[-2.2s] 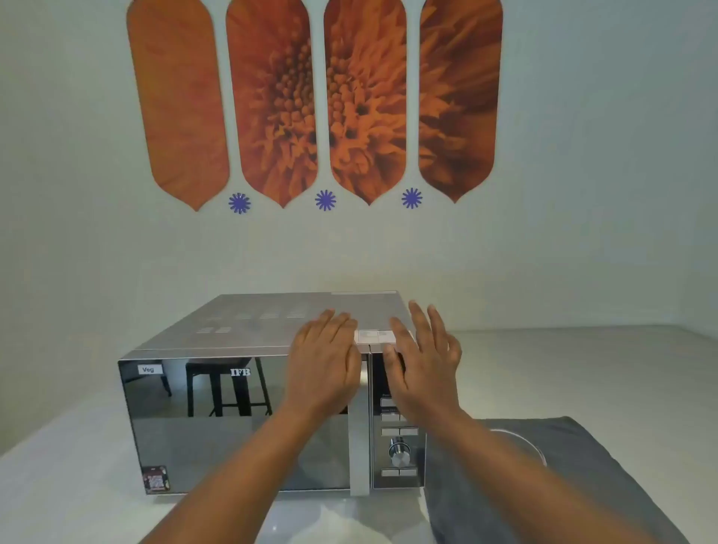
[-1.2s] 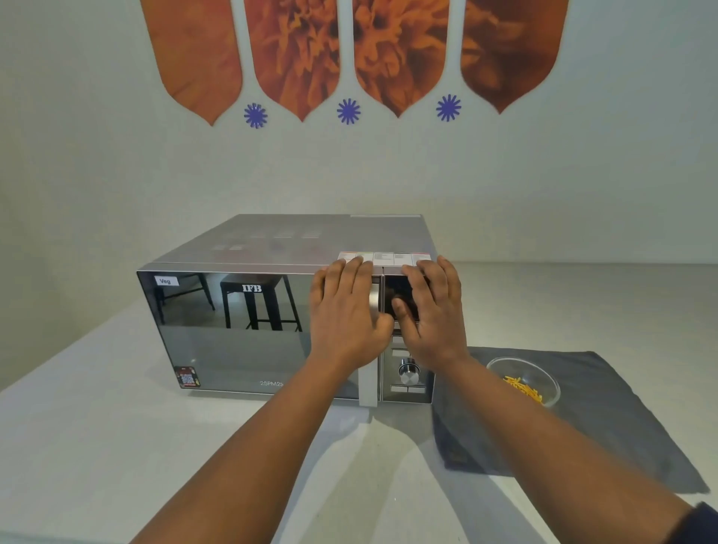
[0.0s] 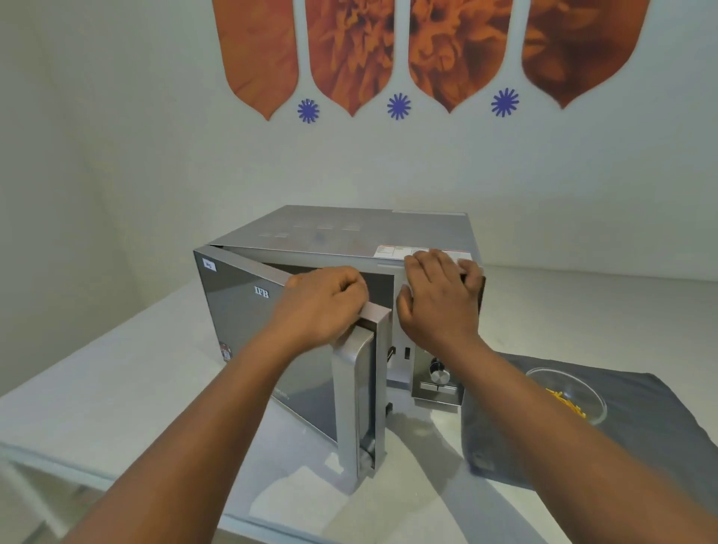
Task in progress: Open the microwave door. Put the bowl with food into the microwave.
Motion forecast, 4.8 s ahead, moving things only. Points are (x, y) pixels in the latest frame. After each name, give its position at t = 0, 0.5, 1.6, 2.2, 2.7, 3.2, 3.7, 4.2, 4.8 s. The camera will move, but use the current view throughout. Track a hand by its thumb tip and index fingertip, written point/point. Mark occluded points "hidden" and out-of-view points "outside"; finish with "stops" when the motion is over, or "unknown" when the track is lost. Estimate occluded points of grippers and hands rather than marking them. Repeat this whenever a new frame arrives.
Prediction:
mirrored microwave door with silver handle: (280, 348) (254, 372) (110, 395) (106, 390) (106, 373) stops
glass bowl with yellow food: (567, 399) (567, 399) (567, 399) (567, 399) (567, 399) (567, 399) (567, 399) (566, 401) (544, 427)
left hand: (359, 280)/(366, 301) (253, 288)/(251, 294) (154, 296)/(168, 268) (143, 293)/(164, 268) (180, 290)/(200, 253) (427, 314)/(431, 268) (544, 359)/(536, 325) (528, 372)/(564, 383) (509, 391)/(525, 401)
right hand: (408, 290)/(412, 264) (354, 282)/(347, 245) (337, 291)/(342, 253) (336, 290)/(342, 250) (336, 301)/(345, 250) (478, 319)/(508, 272) (632, 386)/(643, 372) (604, 405)/(576, 400) (588, 422)/(562, 412)

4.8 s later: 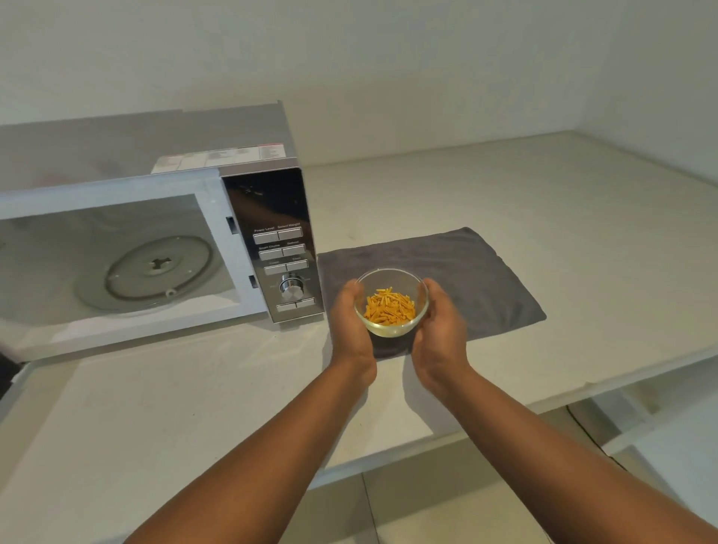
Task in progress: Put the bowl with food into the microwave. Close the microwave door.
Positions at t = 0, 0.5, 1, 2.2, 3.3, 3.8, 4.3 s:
mirrored microwave door with silver handle: (7, 374) (7, 374) (7, 374) (7, 374) (7, 374) (7, 374) outside
glass bowl with yellow food: (392, 304) (294, 351) (159, 338) (134, 249) (124, 258) stops
left hand: (358, 283)/(376, 286) (262, 334)/(272, 322) (112, 330)/(125, 312) (107, 239)/(108, 248) (49, 257)/(41, 260) outside outside
right hand: (425, 285)/(406, 284) (332, 341)/(333, 319) (204, 330)/(213, 301) (159, 220)/(158, 233) (113, 249)/(106, 246) (173, 197)/(156, 162) (186, 196)/(198, 170)

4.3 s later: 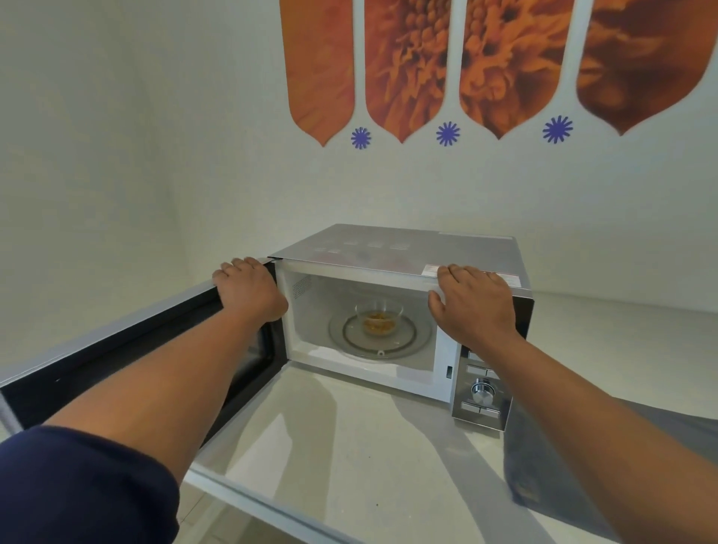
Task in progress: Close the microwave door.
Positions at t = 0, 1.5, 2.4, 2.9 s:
mirrored microwave door with silver handle: (163, 368) (334, 361) (343, 330) (343, 327)
left hand: (272, 301)/(243, 268) (393, 261)/(397, 252) (456, 285)/(464, 264) (456, 283)/(461, 262)
right hand: (437, 295)/(448, 279) (455, 272)/(448, 279) (462, 288)/(467, 275) (469, 289)/(468, 277)

